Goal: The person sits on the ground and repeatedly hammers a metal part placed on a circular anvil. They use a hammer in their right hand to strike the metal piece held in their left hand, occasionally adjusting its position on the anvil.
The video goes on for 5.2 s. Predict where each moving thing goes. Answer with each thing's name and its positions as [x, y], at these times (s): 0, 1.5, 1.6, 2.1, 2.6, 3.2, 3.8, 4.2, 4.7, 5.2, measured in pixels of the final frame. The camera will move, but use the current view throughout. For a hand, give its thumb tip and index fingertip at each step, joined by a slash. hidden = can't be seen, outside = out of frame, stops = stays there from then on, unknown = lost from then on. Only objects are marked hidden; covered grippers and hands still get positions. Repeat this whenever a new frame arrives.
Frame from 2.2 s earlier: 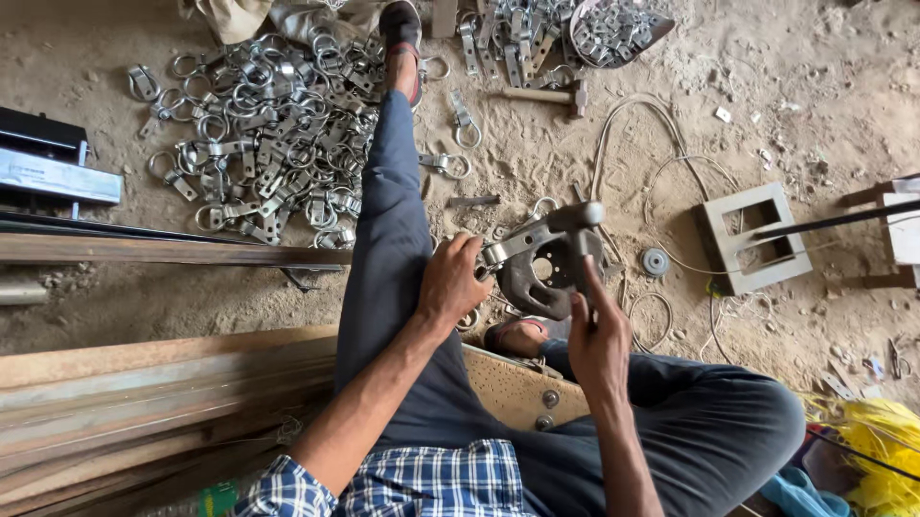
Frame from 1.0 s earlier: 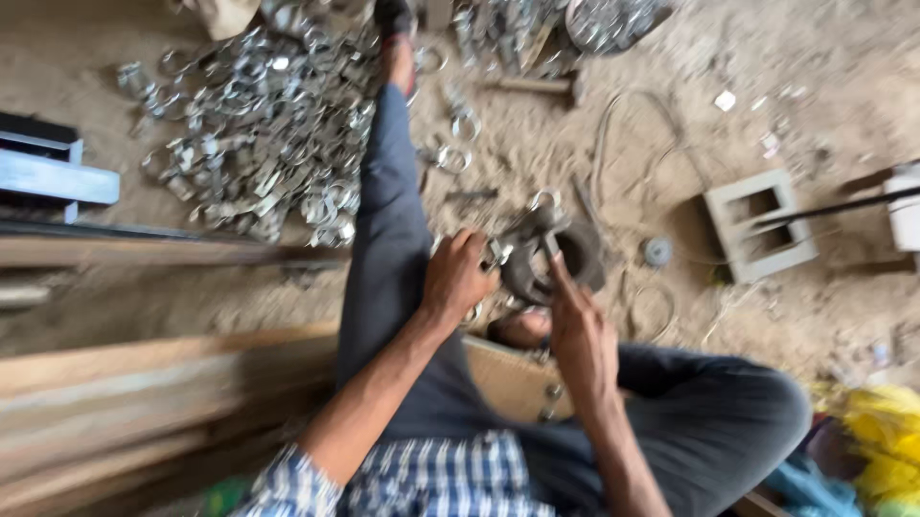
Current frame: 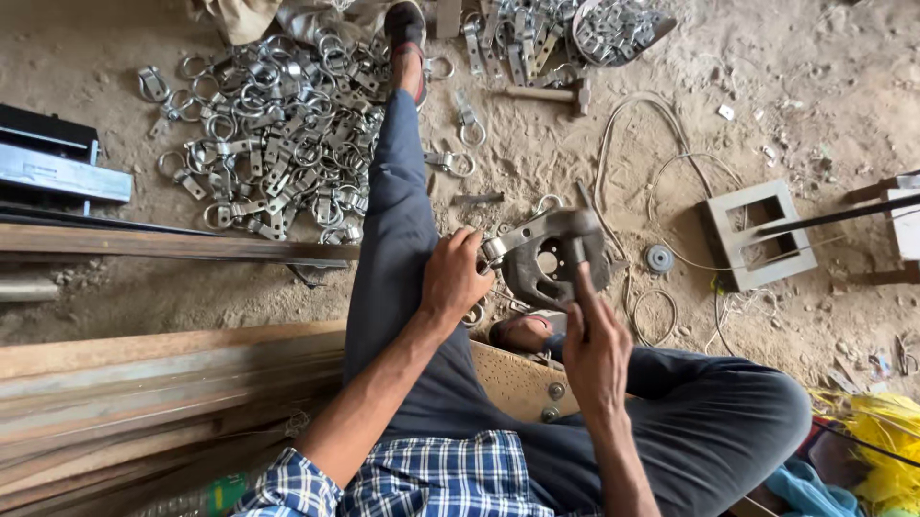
ball-peen hammer with metal handle: [578, 258] [641, 349] [635, 348] [604, 327] [608, 329] [608, 327] [607, 326] [616, 325] [632, 320] [610, 317]
metal strap bracket with ring: [510, 243] [446, 218] [445, 214] [463, 211] [469, 205] [477, 207] [480, 208] [472, 204] [474, 207] [464, 204]
left hand: [491, 270]/[477, 231] [439, 210]/[455, 217] [435, 210]/[454, 220] [452, 213]/[461, 218] [459, 211]/[466, 210] [465, 215]/[477, 217] [469, 218]/[480, 220] [460, 214]/[475, 218] [463, 214]/[476, 220] [453, 214]/[465, 222]
right hand: [576, 303]/[586, 261] [648, 342]/[638, 346] [643, 343]/[634, 350] [604, 334]/[600, 321] [614, 330]/[606, 337] [611, 328]/[606, 334] [609, 328]/[603, 325] [615, 328]/[612, 319] [623, 328]/[638, 307] [606, 324]/[615, 308]

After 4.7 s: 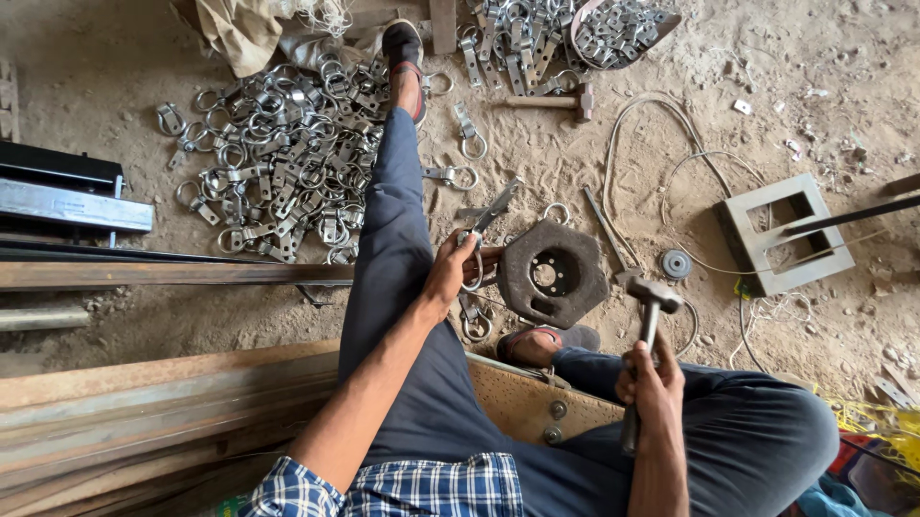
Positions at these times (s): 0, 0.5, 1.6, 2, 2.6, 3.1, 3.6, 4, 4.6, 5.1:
ball-peen hammer with metal handle: [647, 336] [627, 333] [646, 313] [610, 286] [554, 275] [553, 272] [594, 260] [571, 261] [623, 265] [589, 260]
metal strap bracket with ring: [483, 227] [474, 224] [517, 261] [521, 261] [508, 265] [514, 260] [518, 260] [517, 260] [515, 255] [514, 252]
left hand: [471, 234]/[485, 239] [463, 234]/[475, 241] [501, 281]/[498, 261] [506, 278]/[501, 268] [503, 277]/[498, 268] [506, 273]/[497, 269] [505, 274]/[496, 268] [505, 275]/[493, 267] [503, 271]/[487, 269] [498, 267]/[493, 260]
right hand: [638, 345]/[654, 322] [622, 340]/[632, 324] [632, 342]/[661, 311] [594, 329]/[619, 288] [558, 321]/[567, 277] [560, 323]/[566, 278] [586, 307]/[603, 264] [576, 302]/[586, 257] [603, 304]/[624, 268] [591, 303]/[598, 261]

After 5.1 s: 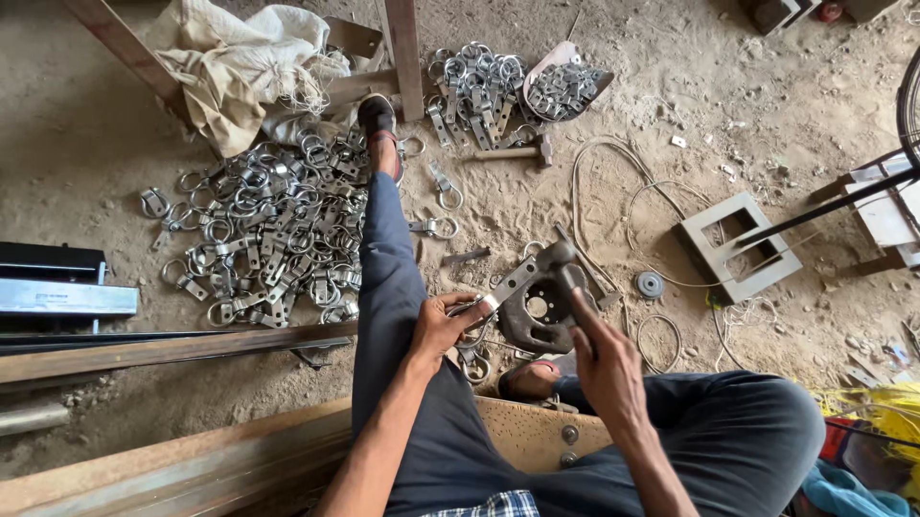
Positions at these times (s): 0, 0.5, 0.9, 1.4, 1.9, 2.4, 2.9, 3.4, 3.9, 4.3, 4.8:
ball-peen hammer with metal handle: [571, 290] [551, 306] [563, 294] [543, 307] [577, 286] [620, 299] [661, 352] [651, 347] [599, 313] [563, 330] [566, 333]
metal strap bracket with ring: [500, 292] [496, 300] [500, 297] [493, 301] [500, 296] [497, 299] [476, 297] [462, 292] [459, 300] [451, 309] [446, 317]
left hand: [488, 308]/[481, 301] [489, 311]/[484, 305] [489, 308]/[482, 304] [489, 309]/[484, 305] [488, 309]/[481, 305] [493, 316]/[486, 303] [464, 296]/[481, 301] [446, 297]/[463, 305] [443, 297]/[466, 303] [439, 302]/[452, 311] [440, 303]/[448, 322]
right hand: [579, 329]/[578, 289] [569, 341]/[570, 295] [573, 339]/[571, 294] [561, 352]/[554, 305] [576, 336]/[582, 293] [618, 346]/[636, 304] [651, 371]/[656, 352] [651, 364]/[655, 343] [602, 352]/[610, 314] [583, 371]/[574, 326] [584, 374]/[577, 329]

